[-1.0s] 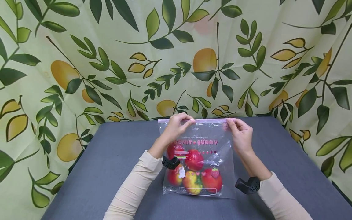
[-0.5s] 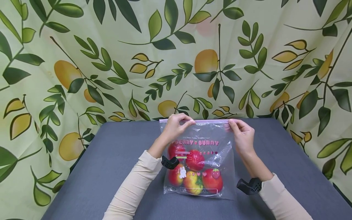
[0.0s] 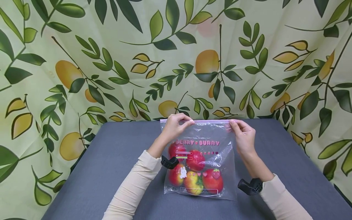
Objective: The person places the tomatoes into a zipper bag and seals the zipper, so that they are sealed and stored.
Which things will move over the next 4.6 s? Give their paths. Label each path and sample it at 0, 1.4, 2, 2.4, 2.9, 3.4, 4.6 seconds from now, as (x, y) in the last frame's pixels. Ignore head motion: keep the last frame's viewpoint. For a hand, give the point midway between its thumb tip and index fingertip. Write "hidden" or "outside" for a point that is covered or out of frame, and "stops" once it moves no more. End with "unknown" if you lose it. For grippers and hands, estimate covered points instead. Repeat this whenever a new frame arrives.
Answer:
left hand: (195, 123) (187, 123) (186, 123) (184, 123) (183, 123) (181, 123) (178, 123)

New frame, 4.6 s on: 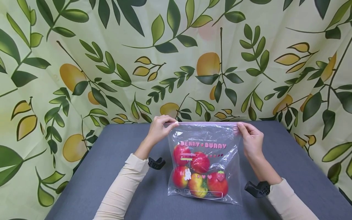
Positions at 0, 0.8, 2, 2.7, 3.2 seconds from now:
left hand: (179, 125) (176, 124) (175, 124) (171, 125) (171, 132)
right hand: (241, 123) (241, 123) (239, 127) (231, 139) (232, 143)

